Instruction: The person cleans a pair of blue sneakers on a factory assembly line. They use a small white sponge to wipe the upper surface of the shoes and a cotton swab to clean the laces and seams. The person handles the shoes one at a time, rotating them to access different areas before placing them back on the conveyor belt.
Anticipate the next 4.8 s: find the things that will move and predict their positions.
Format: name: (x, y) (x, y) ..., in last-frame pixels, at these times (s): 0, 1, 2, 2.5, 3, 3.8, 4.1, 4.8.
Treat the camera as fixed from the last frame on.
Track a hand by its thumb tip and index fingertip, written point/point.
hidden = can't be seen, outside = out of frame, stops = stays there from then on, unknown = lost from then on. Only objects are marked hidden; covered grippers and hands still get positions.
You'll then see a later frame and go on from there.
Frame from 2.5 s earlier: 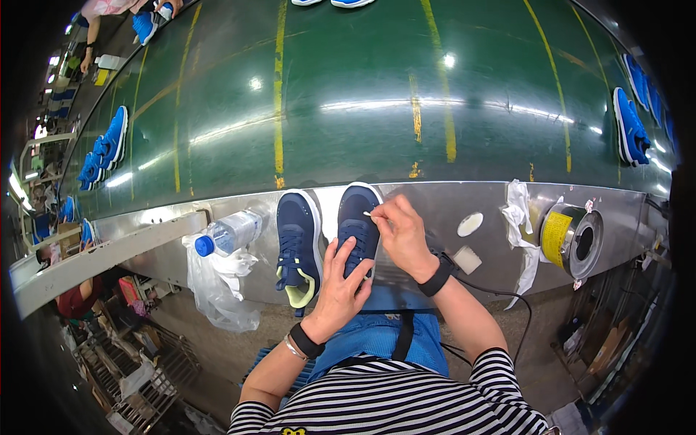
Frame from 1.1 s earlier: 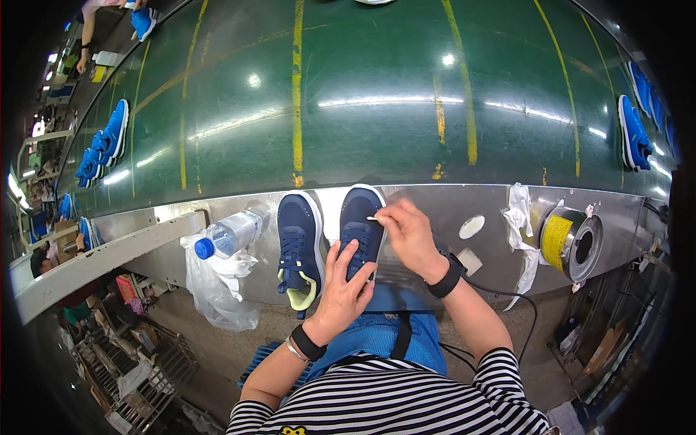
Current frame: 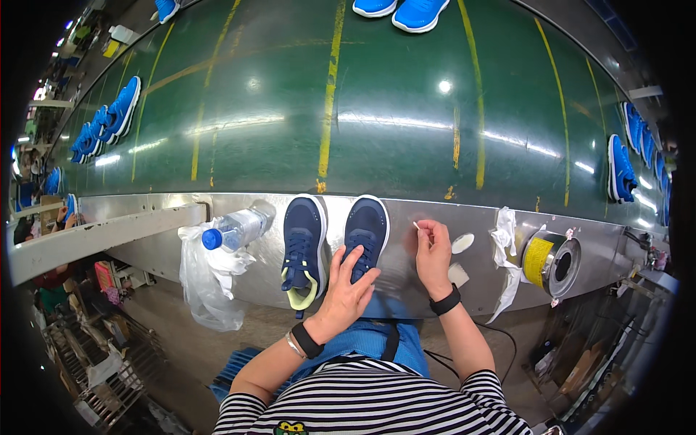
navy sneaker with lime lining: (303, 250) (322, 238) (322, 244) (328, 241) (324, 239) (335, 242) (340, 243) (325, 237)
navy sneaker with lime lining: (365, 237) (369, 240) (365, 248) (359, 259) (360, 279) (379, 265) (380, 245) (369, 249)
cotton swab: (418, 226) (426, 242) stops
left hand: (369, 289)/(378, 273) (312, 269)/(301, 231) (313, 274)/(301, 238) (308, 278)/(306, 247) (293, 238)/(328, 237) (302, 273)/(328, 244) (311, 293)/(328, 245) (331, 280)/(322, 243)
right hand: (420, 231)/(420, 227) (366, 279)/(390, 248) (357, 285)/(388, 258) (346, 316)/(350, 299) (341, 258)/(345, 254) (354, 310)/(359, 273) (350, 319)/(359, 291) (362, 306)/(366, 287)

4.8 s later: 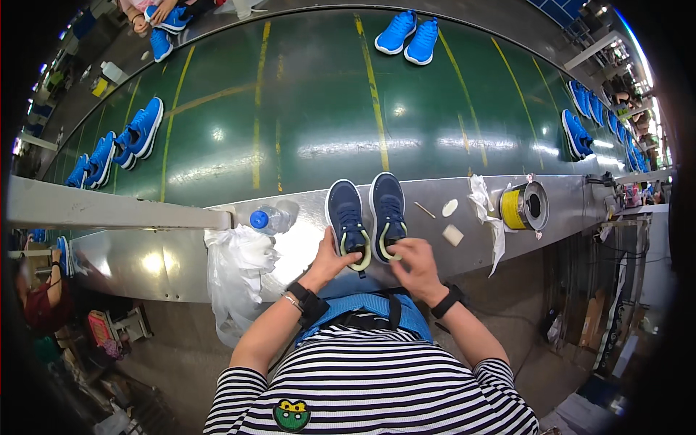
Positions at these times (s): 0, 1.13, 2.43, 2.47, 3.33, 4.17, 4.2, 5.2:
navy sneaker with lime lining: (347, 223) (340, 228) (363, 227) stops
navy sneaker with lime lining: (388, 215) (394, 223) (410, 243) (407, 245) (452, 236) (428, 309) (427, 309) (430, 313)
small white oval sponge: (449, 208) (449, 208) (453, 207) (451, 208) (497, 211) (480, 283) (479, 284) (473, 296)
left hand: (359, 255)/(344, 229) (329, 250)/(334, 238) (394, 237)/(404, 240) (394, 240)/(403, 243) (447, 254)/(451, 253) (443, 293)/(431, 295) (443, 293)/(431, 296) (452, 295)/(431, 305)
right hand: (391, 265)/(393, 244) (410, 250)/(403, 239) (448, 226)/(444, 215) (448, 221)/(445, 207) (495, 213)/(483, 220) (474, 291)/(472, 286) (473, 295)/(471, 289) (466, 307)/(472, 303)

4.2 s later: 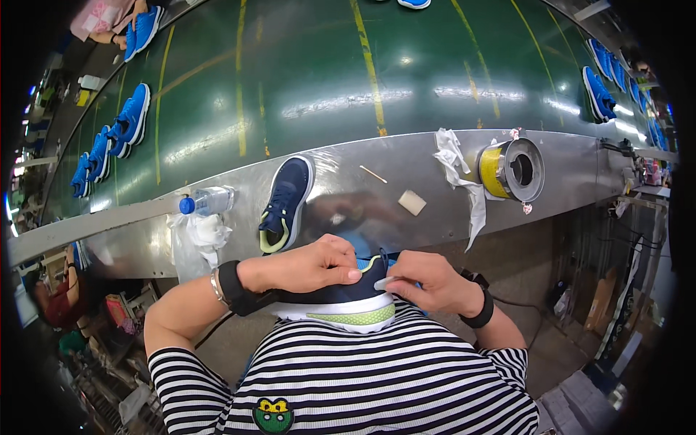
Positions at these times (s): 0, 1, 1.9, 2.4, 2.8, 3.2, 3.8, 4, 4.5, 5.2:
navy sneaker with lime lining: (337, 298) (339, 304) (334, 306) (335, 308) (330, 312) (331, 313) (326, 314) (336, 309) (338, 303) (324, 308)
small white oval sponge: (384, 284) (372, 298) (363, 293) (375, 293) (368, 300) (360, 307) (373, 269) (377, 256) (408, 227) (354, 275)
left hand: (355, 283)/(349, 282) (366, 286)/(347, 293) (366, 286)/(343, 289) (358, 291)/(343, 298) (363, 293)/(341, 300) (363, 293)/(340, 301) (362, 294)/(342, 298) (361, 282)/(343, 291) stops
right hand: (389, 291)/(389, 283) (377, 305)/(388, 300) (371, 298)/(382, 294) (380, 298)/(391, 295) (367, 316)/(369, 311) (374, 314)/(381, 308) (364, 309)/(372, 305) (381, 267)/(394, 271) (409, 235)/(412, 233) (363, 306)/(373, 302)

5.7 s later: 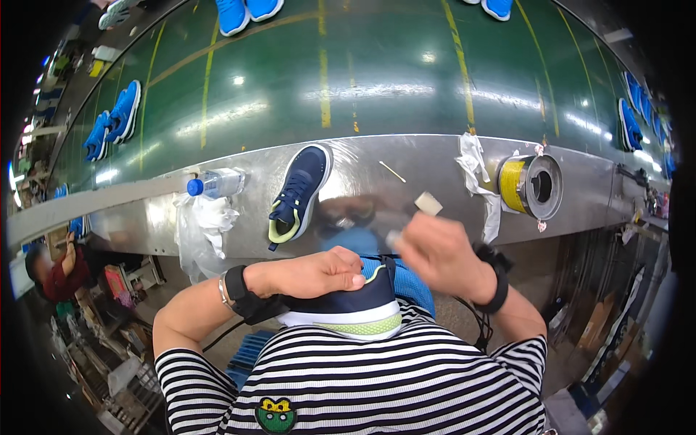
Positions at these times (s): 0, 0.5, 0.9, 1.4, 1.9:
navy sneaker with lime lining: (344, 306) (372, 277) (380, 208) (359, 189) (351, 194)
small white oval sponge: (394, 239) (458, 208) (448, 226) (437, 191) (439, 194)
left hand: (363, 281)/(350, 291) (366, 289)/(359, 271) (357, 243)/(364, 233) (340, 233)/(349, 228) (275, 237)/(268, 216)
right hand: (395, 251)/(406, 254) (454, 208)/(453, 214) (446, 222)/(433, 222) (441, 189)/(435, 188) (405, 220)/(414, 201)

